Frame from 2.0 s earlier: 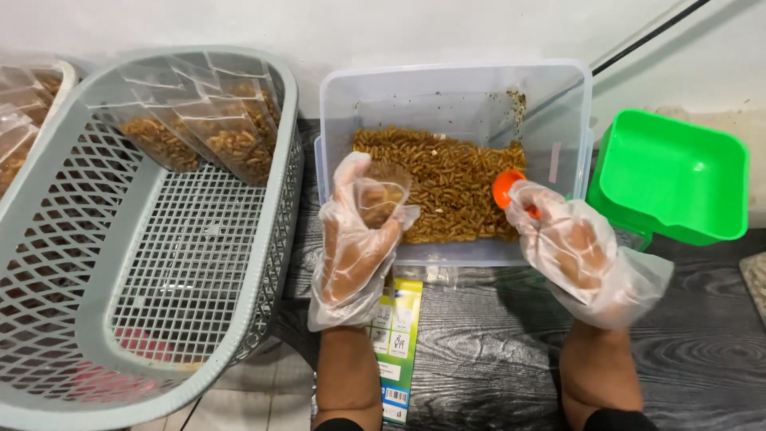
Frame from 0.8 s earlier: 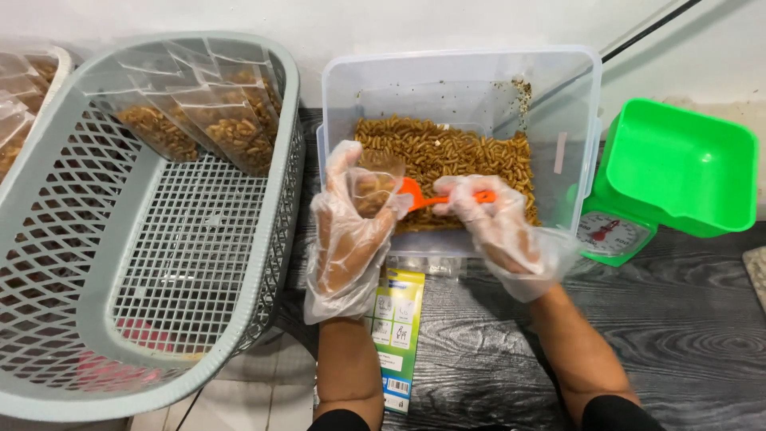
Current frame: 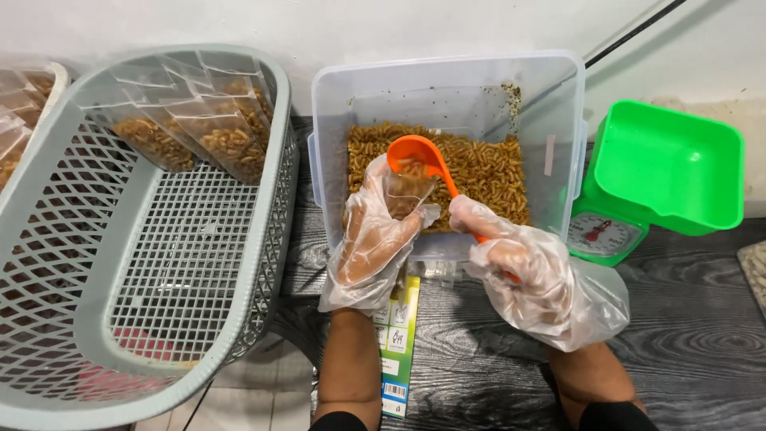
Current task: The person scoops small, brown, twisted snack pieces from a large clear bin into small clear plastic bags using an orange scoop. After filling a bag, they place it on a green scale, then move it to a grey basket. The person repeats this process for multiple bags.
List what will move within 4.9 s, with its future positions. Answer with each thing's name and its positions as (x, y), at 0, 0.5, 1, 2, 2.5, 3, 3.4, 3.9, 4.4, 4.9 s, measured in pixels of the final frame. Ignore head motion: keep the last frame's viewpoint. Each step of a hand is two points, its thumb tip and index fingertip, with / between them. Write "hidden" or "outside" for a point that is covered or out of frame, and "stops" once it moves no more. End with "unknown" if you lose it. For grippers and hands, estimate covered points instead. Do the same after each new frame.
orange plastic scoop: (450, 186) (473, 172) (402, 204) (397, 213) (415, 223) (375, 229) (388, 213) (476, 169) (452, 179) (481, 165)
clear plastic bag of snacks: (405, 194) (348, 202) (325, 209) (326, 211) (324, 215) (320, 215) (329, 212) (393, 199) (403, 188) (389, 197)
left hand: (441, 210)/(415, 155) (393, 204)/(338, 149) (371, 211)/(308, 161) (367, 213)/(309, 160) (367, 218)/(315, 167) (351, 223)/(304, 169) (360, 219)/(316, 163) (421, 213)/(381, 158) (429, 211)/(400, 156) (413, 210)/(378, 157)
right hand: (467, 250)/(464, 242) (494, 219)/(492, 191) (422, 222)/(409, 207) (424, 223)/(406, 219) (439, 219)/(427, 219) (374, 213)/(374, 214) (388, 206)/(393, 206) (513, 160)/(494, 169) (467, 227)/(468, 220) (535, 230)/(527, 217)

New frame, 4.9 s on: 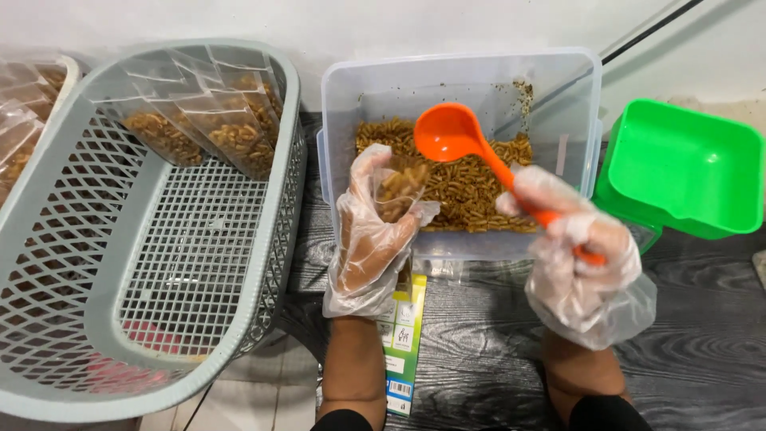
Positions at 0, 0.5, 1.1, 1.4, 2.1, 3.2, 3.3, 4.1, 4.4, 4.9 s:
orange plastic scoop: (494, 163) (465, 208) (471, 220) hidden hidden (486, 216) stops
clear plastic bag of snacks: (400, 194) (381, 198) (426, 201) (452, 206) (481, 215) (528, 216) (527, 208) (510, 219) (510, 206) (520, 224)
left hand: (424, 208)/(389, 154) (429, 203)/(364, 147) (462, 217)/(405, 156) (481, 253)/(429, 153) (522, 263)/(517, 184) (453, 245)/(453, 204) (461, 250)/(469, 234) (445, 254)/(443, 214) (442, 238)/(429, 207) (447, 265)/(443, 238)
right hand: (549, 230)/(541, 217) (504, 226)/(489, 195) (484, 236)/(495, 202) (514, 209)/(487, 165) (503, 208)/(511, 209) (578, 169)/(598, 195) (582, 164)/(597, 184) (596, 168)/(595, 197) (601, 174)/(596, 196) (604, 170)/(606, 198)

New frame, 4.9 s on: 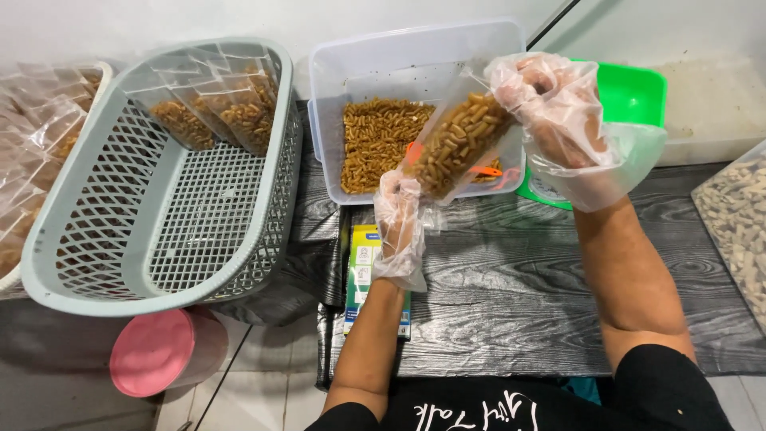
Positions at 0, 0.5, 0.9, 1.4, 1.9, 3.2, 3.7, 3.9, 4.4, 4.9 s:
clear plastic bag of snacks: (458, 139) (456, 139) (458, 141) (455, 147) (469, 151) (473, 218) (488, 228) (534, 202) (636, 61) (621, 77)
left hand: (410, 184)/(409, 171) (430, 189)/(424, 190) (433, 189)/(432, 183) (434, 184)/(432, 154) (464, 199)/(448, 192) (485, 244)/(467, 199) (478, 236)/(496, 206) (546, 222)/(545, 166) (666, 25)/(647, 27) (647, 54)/(618, 25)
right hand: (501, 79)/(508, 101) (491, 82)/(504, 102) (495, 88)/(524, 108) (477, 108)/(485, 111) (493, 104)/(511, 105) (496, 229)/(498, 196) (549, 250)/(520, 240) (588, 228)/(567, 212) (685, 51)/(672, 60) (655, 64)/(664, 56)

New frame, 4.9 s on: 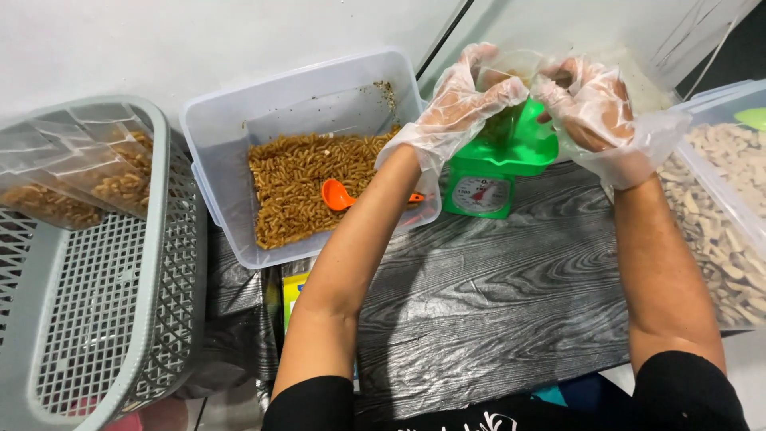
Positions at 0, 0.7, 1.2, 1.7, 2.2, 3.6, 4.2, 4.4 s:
clear plastic bag of snacks: (507, 102) (511, 100) (510, 96) (517, 84) (402, 248) (385, 293) (381, 301) (383, 305)
left hand: (520, 87)/(494, 50) (523, 91)/(493, 47) (523, 95)/(495, 49) (534, 88)/(526, 50) (423, 283)/(418, 220) (371, 300)/(366, 283) (360, 309)/(362, 302) (365, 307)/(368, 302)
right hand: (537, 83)/(544, 74) (542, 92)/(549, 69) (541, 94)/(541, 78) (558, 57)/(555, 66) (423, 235)/(423, 240) (409, 290)/(407, 284) (400, 292)/(399, 294) (399, 296)/(398, 297)

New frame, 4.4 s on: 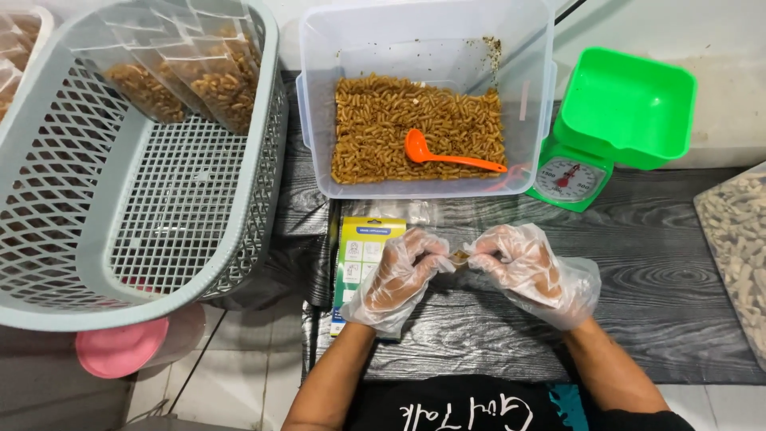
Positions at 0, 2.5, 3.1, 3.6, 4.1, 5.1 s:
clear plastic bag of snacks: (460, 257) (156, 81) (150, 78) (141, 81) (149, 86) (149, 86)
left hand: (444, 254)/(446, 251) (170, 113)/(168, 92) (196, 152)/(192, 108) (206, 139)/(186, 105) (366, 254)/(353, 259) (412, 268)/(403, 224)
right hand: (477, 253)/(475, 253) (154, 51)/(159, 38) (294, 49)/(284, 51) (396, 184)/(383, 192) (471, 270)/(451, 255) (425, 212)/(421, 211)

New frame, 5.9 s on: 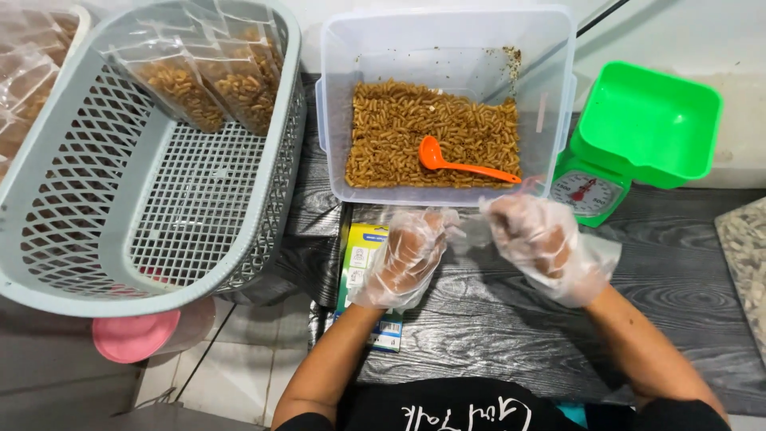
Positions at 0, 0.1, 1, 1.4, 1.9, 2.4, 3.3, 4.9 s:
empty clear plastic bag: (469, 227) (469, 228) (456, 183) (463, 142) (448, 136) (463, 142) (455, 128) (458, 137)
left hand: (435, 230)/(459, 223) (456, 222)/(457, 220) (483, 214)/(416, 125) (491, 177)/(448, 101) (466, 162)/(447, 102) (456, 177)/(447, 101) (481, 151)/(449, 84) (436, 193)/(418, 110)
right hand: (502, 218)/(504, 216) (487, 213)/(486, 205) (495, 171)/(479, 158) (471, 186)/(475, 151) (459, 160)/(461, 128) (477, 152)/(476, 119) (451, 162)/(449, 130) (465, 163)/(456, 134)

